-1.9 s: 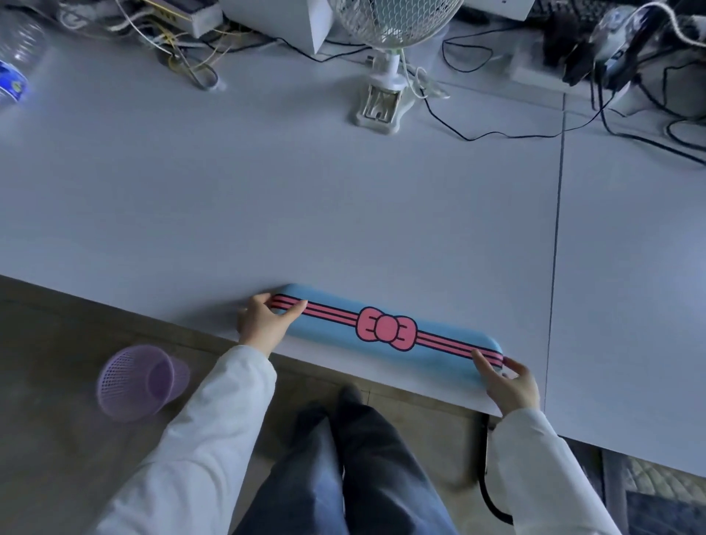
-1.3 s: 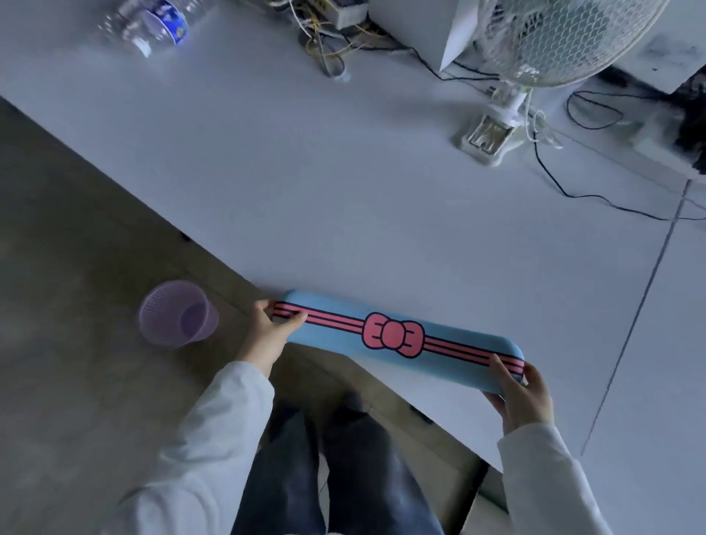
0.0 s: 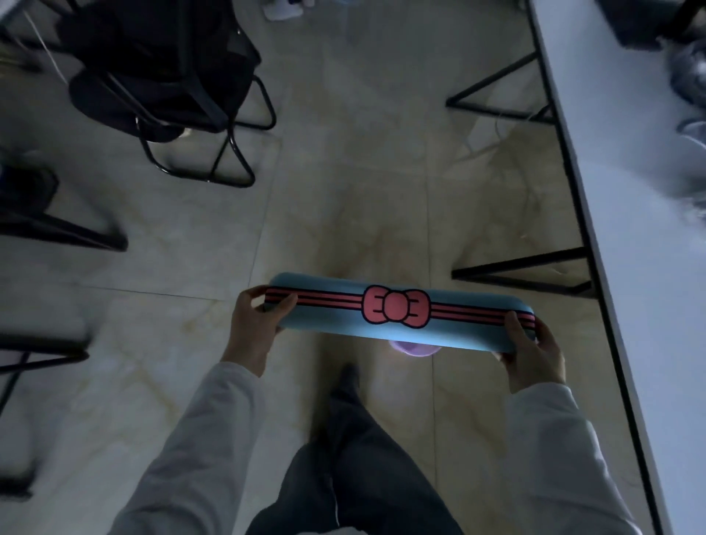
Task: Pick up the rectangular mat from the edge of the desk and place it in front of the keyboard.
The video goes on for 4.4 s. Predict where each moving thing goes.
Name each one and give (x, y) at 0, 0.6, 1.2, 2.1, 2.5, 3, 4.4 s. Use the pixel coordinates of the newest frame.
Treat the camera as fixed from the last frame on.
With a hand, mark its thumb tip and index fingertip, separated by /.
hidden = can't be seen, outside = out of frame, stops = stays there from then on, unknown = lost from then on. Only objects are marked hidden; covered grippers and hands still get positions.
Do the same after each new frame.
blue wrist rest mat with pink bow: (396, 310) (397, 166) (365, 61) outside outside outside outside
left hand: (293, 294)/(275, 284) (311, 150)/(291, 151) (298, 37)/(286, 46) outside outside outside outside
right hand: (509, 302)/(511, 305) (487, 167)/(489, 167) (439, 55)/(443, 76) outside outside outside outside/(583, 4)

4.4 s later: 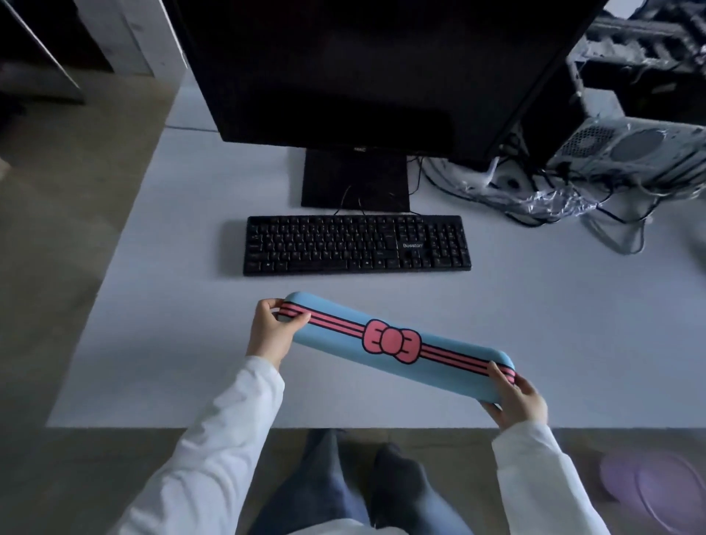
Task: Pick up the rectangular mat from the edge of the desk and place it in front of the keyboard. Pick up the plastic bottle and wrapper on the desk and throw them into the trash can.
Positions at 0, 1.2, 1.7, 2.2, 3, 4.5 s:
blue wrist rest mat with pink bow: (392, 343) (371, 355) (369, 357) (364, 339) (363, 355) (312, 302)
left hand: (309, 312)/(285, 301) (310, 308)/(282, 301) (306, 317)/(287, 308) (284, 321)/(265, 325) (364, 313)/(362, 296) (416, 337)/(408, 315)
right hand: (489, 362)/(492, 367) (473, 387)/(489, 400) (463, 369)/(471, 377) (446, 319)/(452, 328) (375, 307)/(374, 291) (614, 416)/(623, 403)

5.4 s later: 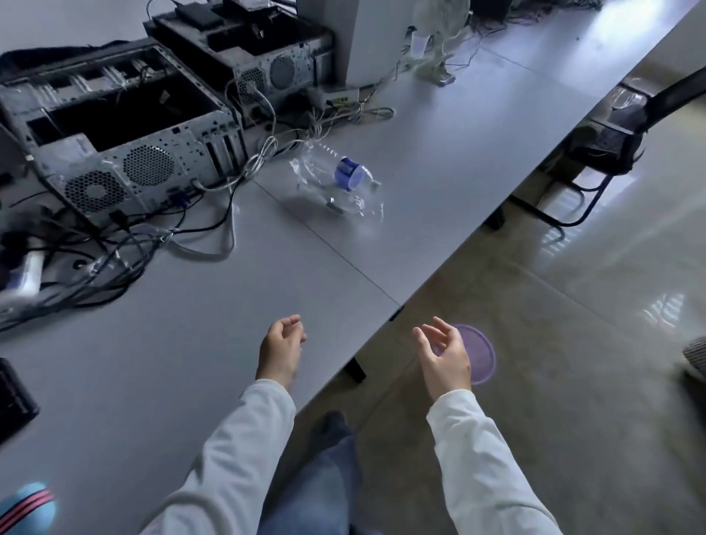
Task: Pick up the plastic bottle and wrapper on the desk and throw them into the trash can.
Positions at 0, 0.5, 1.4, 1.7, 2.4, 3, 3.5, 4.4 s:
clear plastic bottle with blue label: (338, 169) (338, 169) (338, 169) (344, 159) (370, 165) (444, 213) (558, 282) (521, 354)
clear plastic wrapper: (331, 196) (331, 196) (331, 196) (323, 191) (336, 199) (401, 227) (506, 279) (482, 351)
left hand: (296, 324)/(298, 318) (318, 237)/(316, 241) (337, 181)/(302, 200) (345, 181)/(301, 189) (350, 183)/(313, 190) (418, 214)/(386, 208) (531, 273)/(501, 256) (497, 348)/(479, 334)
right hand: (414, 329)/(429, 318) (405, 232)/(425, 228) (352, 178)/(363, 169) (359, 173)/(365, 170) (383, 180)/(388, 180) (451, 235)/(457, 239) (563, 302)/(568, 310) (528, 363)/(528, 374)

